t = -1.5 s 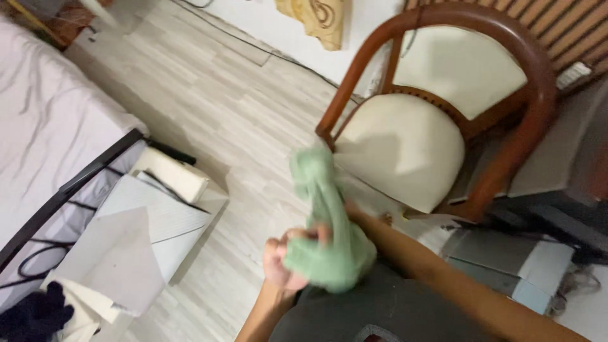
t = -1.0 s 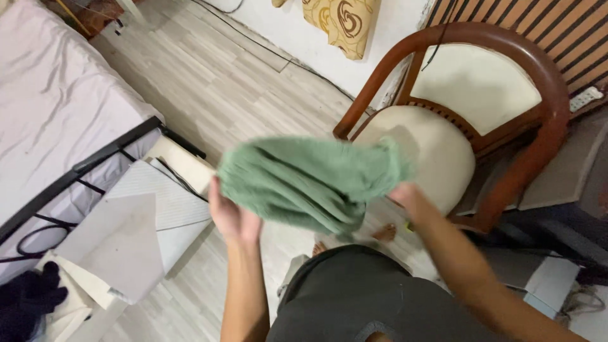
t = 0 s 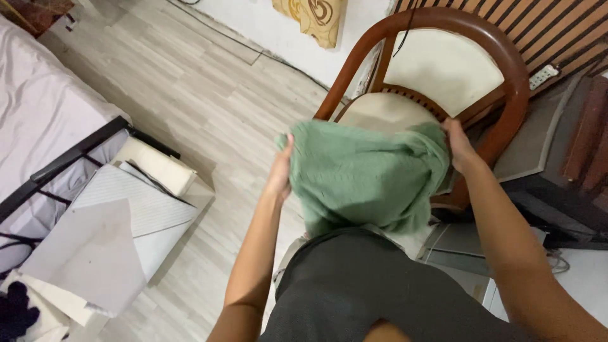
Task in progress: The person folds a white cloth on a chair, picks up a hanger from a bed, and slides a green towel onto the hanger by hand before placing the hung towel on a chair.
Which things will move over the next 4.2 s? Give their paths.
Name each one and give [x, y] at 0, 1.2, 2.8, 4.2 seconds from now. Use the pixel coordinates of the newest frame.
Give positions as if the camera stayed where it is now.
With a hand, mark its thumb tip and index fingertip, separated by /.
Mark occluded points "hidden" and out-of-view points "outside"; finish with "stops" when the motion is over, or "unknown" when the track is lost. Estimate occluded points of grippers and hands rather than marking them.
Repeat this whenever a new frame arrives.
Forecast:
green towel: [366, 176] [366, 47] [305, 57] [390, 157]
left hand: [289, 135]/[308, 137] [99, 13]/[123, 0] [23, 90]/[33, 91] [335, 59]/[329, 52]
right hand: [446, 121]/[439, 127] outside outside [357, 46]/[338, 36]

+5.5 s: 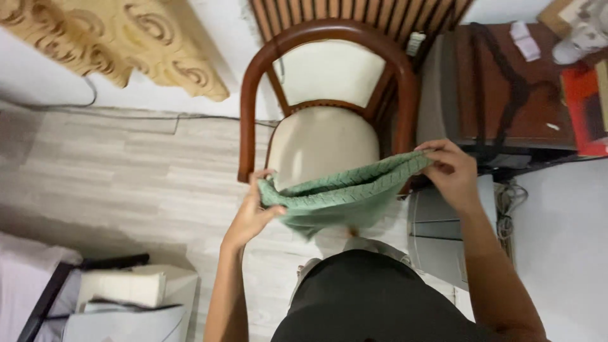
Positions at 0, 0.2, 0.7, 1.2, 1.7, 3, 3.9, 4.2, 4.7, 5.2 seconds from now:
green towel: [344, 195] [383, 170] [384, 135] [325, 160] [281, 217] outside outside outside outside outside
black plastic hanger: [511, 93] [511, 93] [511, 93] [496, 98] [251, 164] outside outside outside outside outside
left hand: [284, 210]/[270, 174] [316, 180]/[311, 176] [346, 115]/[346, 120] [308, 148]/[312, 149] [254, 217]/[260, 216] outside outside outside outside outside
right hand: [422, 165]/[420, 154] [463, 149]/[463, 139] [468, 100]/[470, 95] [489, 135]/[504, 126] [307, 174]/[298, 160] outside outside outside outside [38, 331]/[48, 323]

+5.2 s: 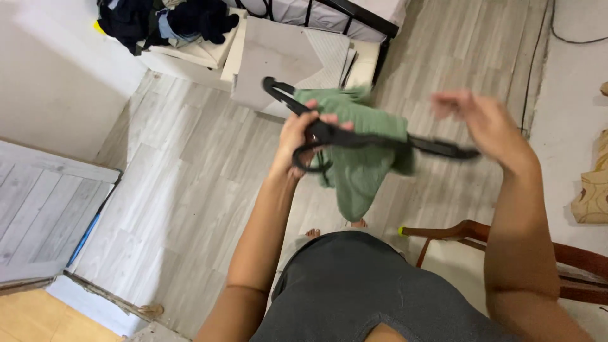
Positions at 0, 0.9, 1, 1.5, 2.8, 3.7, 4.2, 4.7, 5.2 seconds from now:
green towel: [361, 147] [326, 118] [328, 120] [362, 130] [367, 123] [378, 75] [372, 104] [345, 99] [336, 112]
black plastic hanger: [351, 139] [338, 62] [333, 62] [375, 42] [400, 58] [413, 30] [359, 78] [326, 60] [294, 59]
left hand: [312, 114]/[314, 103] [353, 139]/[349, 126] [367, 138]/[364, 124] [321, 115]/[310, 104] [335, 58]/[340, 74] [388, 130]/[384, 108] [358, 99]/[353, 103] [332, 73]/[330, 80] [297, 82]/[295, 83]
right hand: [445, 108]/[438, 105] [391, 120]/[396, 137] [389, 121]/[397, 136] [411, 141]/[435, 149] [437, 142]/[455, 159] [423, 127]/[422, 139] [348, 173]/[367, 153] [339, 154]/[357, 144] [370, 153]/[373, 153]

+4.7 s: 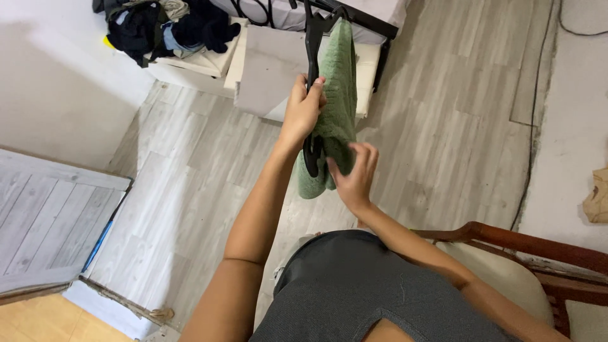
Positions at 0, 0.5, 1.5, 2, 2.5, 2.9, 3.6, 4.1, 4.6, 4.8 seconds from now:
green towel: [335, 105] [326, 117] [344, 134] [344, 156] [340, 101] [291, 105] [370, 132] [368, 162] [321, 162] [280, 156]
black plastic hanger: [314, 66] [285, 67] [374, 64] [344, 62] [341, 28] [301, 49] [350, 50] [375, 110] [329, 125] [287, 120]
left hand: [321, 79]/[319, 86] [288, 89]/[287, 89] [321, 91]/[321, 79] [296, 88]/[294, 81] [299, 84]/[297, 80] [345, 94]/[324, 77] [280, 100]/[267, 87] [315, 124]/[315, 119] [264, 153]/[257, 144] [235, 154]/[223, 147]
right hand: [332, 159]/[349, 149] [360, 158]/[363, 158] [366, 122]/[389, 110] [375, 132]/[378, 116] [403, 128]/[410, 116] [355, 136]/[361, 120] [450, 95]/[457, 97] [414, 147]/[418, 148] [358, 129]/[362, 127] [313, 123]/[323, 117]

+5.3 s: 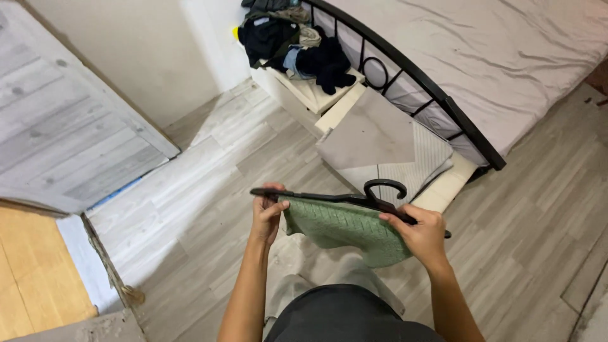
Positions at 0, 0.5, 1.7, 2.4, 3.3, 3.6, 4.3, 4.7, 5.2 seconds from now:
green towel: [347, 230] [329, 166] [200, 45] [71, 54] [220, 38] [277, 49] [306, 63] [286, 70] [273, 101]
black plastic hanger: [359, 201] [343, 128] [168, 9] outside outside outside [272, 4] [266, 15] [275, 61]
left hand: [291, 209]/[282, 188] [301, 163]/[297, 160] [180, 56]/[182, 61] outside [182, 19]/[181, 28] [247, 7]/[244, 7] [250, 39]/[246, 44] [255, 55]/[249, 63] [307, 81]/[297, 84]
right hand: [386, 215]/[401, 216] [365, 136]/[374, 138] [233, 95]/[230, 97] [129, 90]/[121, 109] [304, 110]/[302, 114] [321, 25]/[328, 17] [334, 31]/[329, 30] [330, 56]/[336, 44] [310, 97]/[310, 87]

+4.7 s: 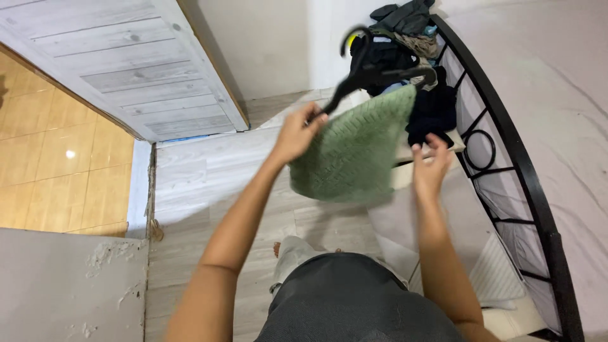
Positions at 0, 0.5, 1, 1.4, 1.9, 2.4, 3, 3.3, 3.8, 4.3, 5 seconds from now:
green towel: [351, 147] [327, 163] [342, 178] [387, 216] [405, 193] [288, 174] [148, 161] [91, 142] [17, 99] outside outside
black plastic hanger: [359, 81] [351, 122] [355, 164] [393, 176] [404, 160] [286, 169] [143, 138] [94, 117] [24, 103] outside outside
left hand: [324, 118]/[317, 121] [372, 161]/[363, 154] [353, 176]/[340, 172] [400, 182]/[403, 179] [393, 172]/[395, 178] [284, 173]/[281, 183] [110, 149]/[73, 154] [107, 122]/[106, 122] [28, 96]/[25, 99] outside outside
right hand: [415, 146]/[430, 136] [368, 180]/[374, 167] [368, 207]/[375, 206] [456, 230]/[488, 225] outside [395, 99]/[395, 85] [163, 136]/[175, 141] [128, 127]/[127, 131] [54, 96]/[55, 104] outside outside

